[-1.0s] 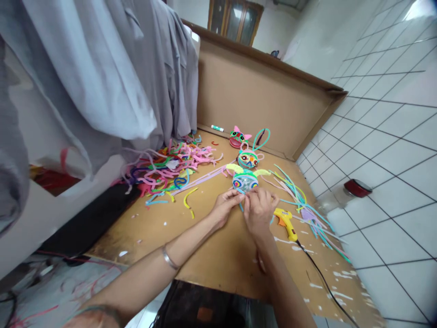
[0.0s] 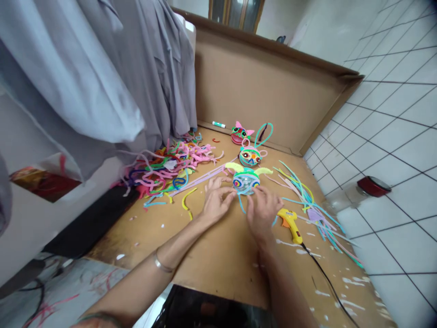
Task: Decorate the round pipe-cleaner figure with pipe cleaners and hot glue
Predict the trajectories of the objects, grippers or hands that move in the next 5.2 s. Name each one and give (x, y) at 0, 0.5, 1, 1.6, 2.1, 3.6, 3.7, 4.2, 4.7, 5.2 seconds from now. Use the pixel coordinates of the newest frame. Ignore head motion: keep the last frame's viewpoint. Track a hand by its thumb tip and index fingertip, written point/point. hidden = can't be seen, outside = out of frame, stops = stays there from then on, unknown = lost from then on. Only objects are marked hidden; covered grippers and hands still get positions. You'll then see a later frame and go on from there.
left hand: (235, 193)/(237, 193) (238, 197)/(239, 198) (240, 199)/(241, 200) (240, 196)/(241, 198) (241, 196)/(243, 197) (251, 176)/(250, 177) (249, 178)/(248, 179) (247, 177)/(246, 181) (247, 178)/(246, 182) (247, 174)/(245, 173)
right hand: (250, 195)/(249, 189) (246, 197)/(247, 201) (248, 195)/(249, 202) (243, 196)/(245, 201) (243, 196)/(243, 200) (281, 174)/(274, 184) (279, 175)/(275, 183) (260, 177)/(265, 173) (259, 178)/(264, 174) (255, 180)/(264, 174)

